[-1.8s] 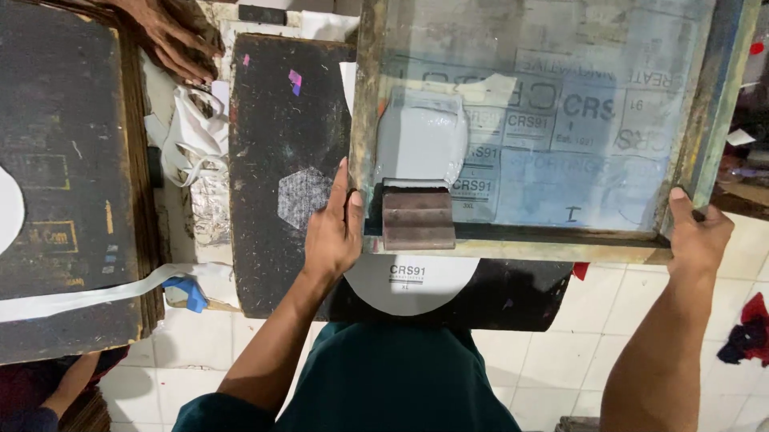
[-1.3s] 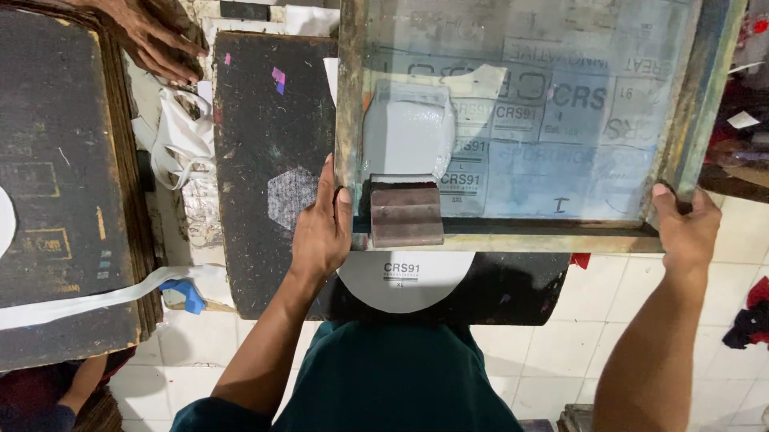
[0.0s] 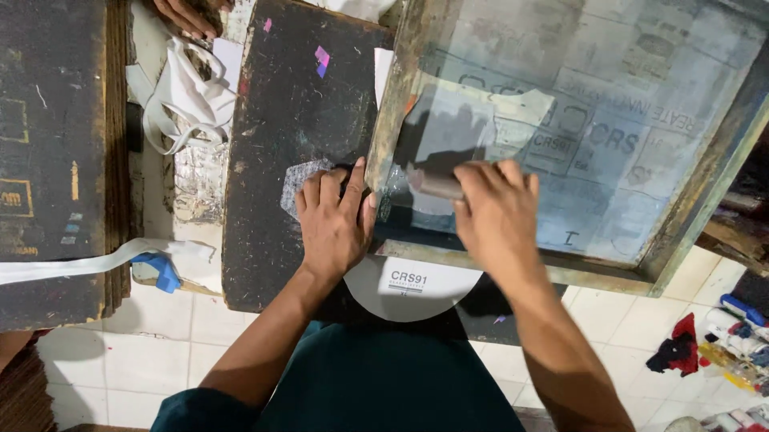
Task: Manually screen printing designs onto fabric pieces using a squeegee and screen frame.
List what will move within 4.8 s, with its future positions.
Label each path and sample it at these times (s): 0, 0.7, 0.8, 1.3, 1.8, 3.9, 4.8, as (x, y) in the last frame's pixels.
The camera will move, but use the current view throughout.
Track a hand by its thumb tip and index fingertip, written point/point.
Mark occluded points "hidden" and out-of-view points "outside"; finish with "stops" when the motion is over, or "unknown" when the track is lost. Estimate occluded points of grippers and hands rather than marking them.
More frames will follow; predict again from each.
wooden screen printing frame: (574, 126) (576, 124) (572, 125) (574, 124) (567, 118) outside outside
small brown squeegee: (447, 184) (468, 101) (458, 140) (449, 208) (463, 109) outside outside
left hand: (370, 193)/(362, 159) (381, 206)/(366, 150) (380, 208)/(365, 149) (379, 213)/(365, 151) (382, 215)/(358, 149) outside outside
right hand: (464, 197)/(459, 172) (479, 132)/(481, 104) (476, 157)/(469, 135) (468, 228)/(466, 203) (479, 125)/(488, 106) unknown

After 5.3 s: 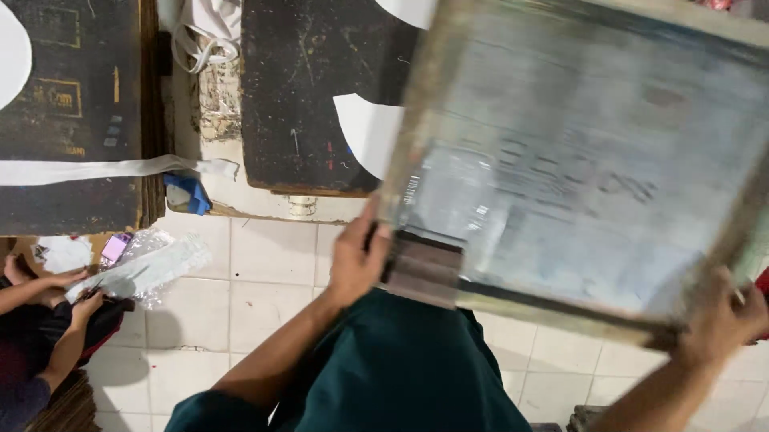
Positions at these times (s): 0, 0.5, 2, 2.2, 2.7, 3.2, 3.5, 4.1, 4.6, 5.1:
wooden screen printing frame: (583, 166) (527, 126) (528, 118) (524, 118) (504, 118) (505, 115) (513, 114) (518, 116) (524, 117) (530, 114)
small brown squeegee: (424, 269) (404, 241) (413, 227) (410, 219) (491, 160) (477, 152) (414, 188) stops
left hand: (383, 231)/(375, 197) (358, 207)/(340, 178) (364, 200)/(361, 166) stops
right hand: (725, 272)/(719, 294) (661, 195)/(660, 208) (412, 266)/(416, 229) (416, 242)/(412, 217) (488, 174)/(505, 170) (473, 169)/(493, 168) (429, 201)/(429, 182) (429, 198)/(421, 179) (429, 198)/(421, 176) (426, 198)/(418, 187)

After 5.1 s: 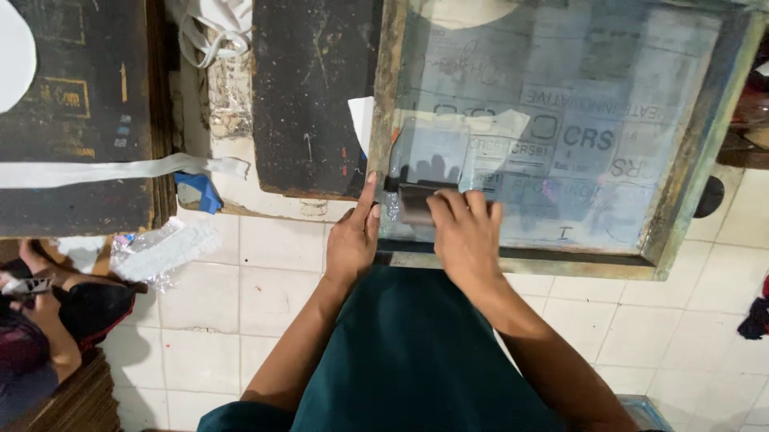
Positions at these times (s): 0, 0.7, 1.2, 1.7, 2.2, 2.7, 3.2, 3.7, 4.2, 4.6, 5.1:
wooden screen printing frame: (553, 126) (553, 141) (562, 139) (625, 100) outside outside outside outside outside outside outside
small brown squeegee: (428, 205) (441, 129) (431, 256) (476, 223) (442, 83) (442, 48) (442, 48) (443, 44) (450, 18) outside outside
left hand: (377, 212)/(375, 177) (378, 223)/(373, 183) (378, 226)/(351, 185) (434, 183)/(425, 150) (383, 38)/(371, 18) (378, 15)/outside (381, 14)/outside (380, 7)/outside (398, 38)/outside (392, 43)/outside (392, 47)/outside
right hand: (440, 210)/(433, 199) (449, 148)/(449, 132) (569, 241)/(612, 213) (720, 220)/(713, 253) (739, 90)/(761, 130) (725, 56)/(747, 90) (702, 63)/(716, 73) (434, 63)/(441, 25) (471, 18)/outside outside outside

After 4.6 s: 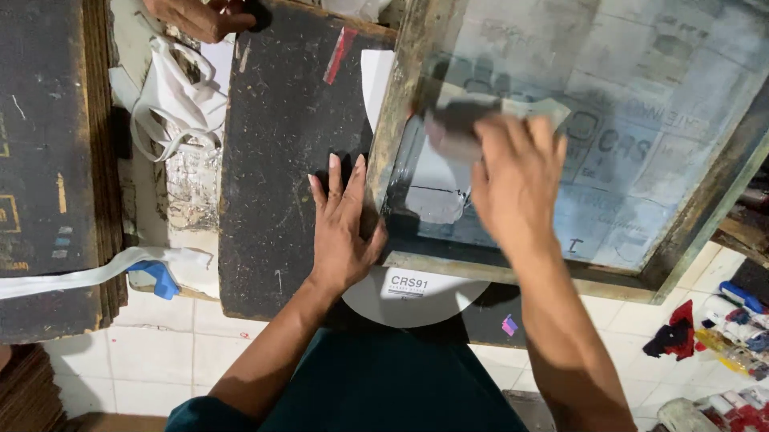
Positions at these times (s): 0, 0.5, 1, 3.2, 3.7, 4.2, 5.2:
wooden screen printing frame: (577, 130) (578, 125) (577, 123) outside outside (631, 431) (524, 287)
small brown squeegee: (463, 142) (458, 161) (447, 177) outside outside outside (388, 389)
left hand: (380, 214)/(362, 163) (379, 218)/(363, 162) (378, 219)/(364, 161) (505, 415)/(537, 396) outside outside (352, 370)/(335, 333)
right hand: (479, 166)/(476, 136) (473, 181)/(471, 149) (466, 197)/(457, 170) unknown

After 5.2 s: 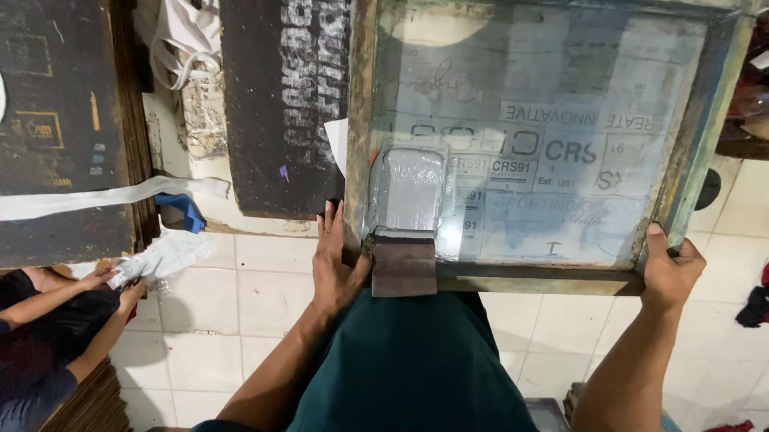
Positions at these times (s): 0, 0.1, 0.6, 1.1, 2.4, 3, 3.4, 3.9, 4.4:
small brown squeegee: (404, 265) (404, 265) (404, 265) (404, 265) (412, 189) (409, 222) (411, 233) (414, 231) (417, 273)
left hand: (364, 250)/(339, 204) (364, 246)/(338, 204) (363, 255)/(338, 204) (362, 245)/(352, 206) (363, 246)/(354, 205) (366, 245)/(356, 204) (363, 251)/(356, 209) (363, 257)/(347, 209) (369, 265)/(343, 215)
right hand: (655, 227)/(668, 261) (653, 227)/(672, 263) (649, 228)/(651, 225) (461, 269)/(498, 222) (428, 202)/(416, 180) (418, 228)/(410, 219) (425, 250)/(420, 232) (429, 246)/(413, 224) (631, 229)/(659, 234)

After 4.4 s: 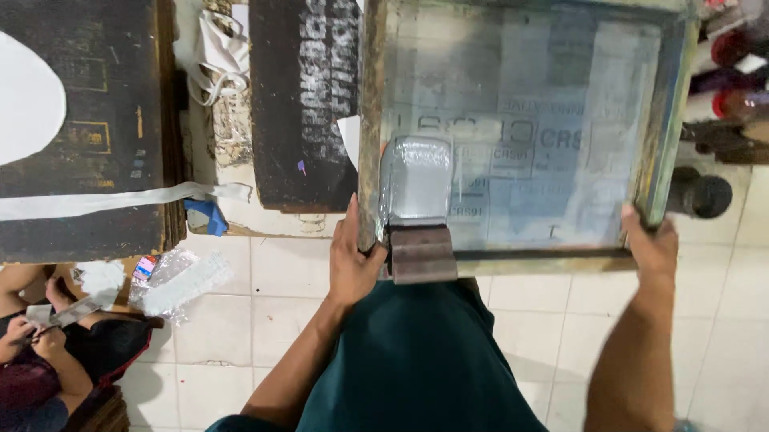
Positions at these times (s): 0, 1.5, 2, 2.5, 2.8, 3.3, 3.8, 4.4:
wooden screen printing frame: (519, 132) outside outside outside outside outside outside outside
small brown squeegee: (422, 253) (417, 73) (417, 73) (418, 12) outside outside (416, 4) outside
left hand: (376, 246)/(351, 198) (373, 65)/(345, 18) (369, 64)/(347, 10) (373, 73)/(349, 18) (371, 71)/(348, 16) (371, 65)/(349, 12) (371, 70)/(351, 16) (370, 62)/(346, 5)
right hand: (626, 208)/(658, 216) (680, 61)/(698, 85) (427, 98)/(442, 45) (439, 24)/outside outside (437, 9)/outside (434, 11)/outside outside

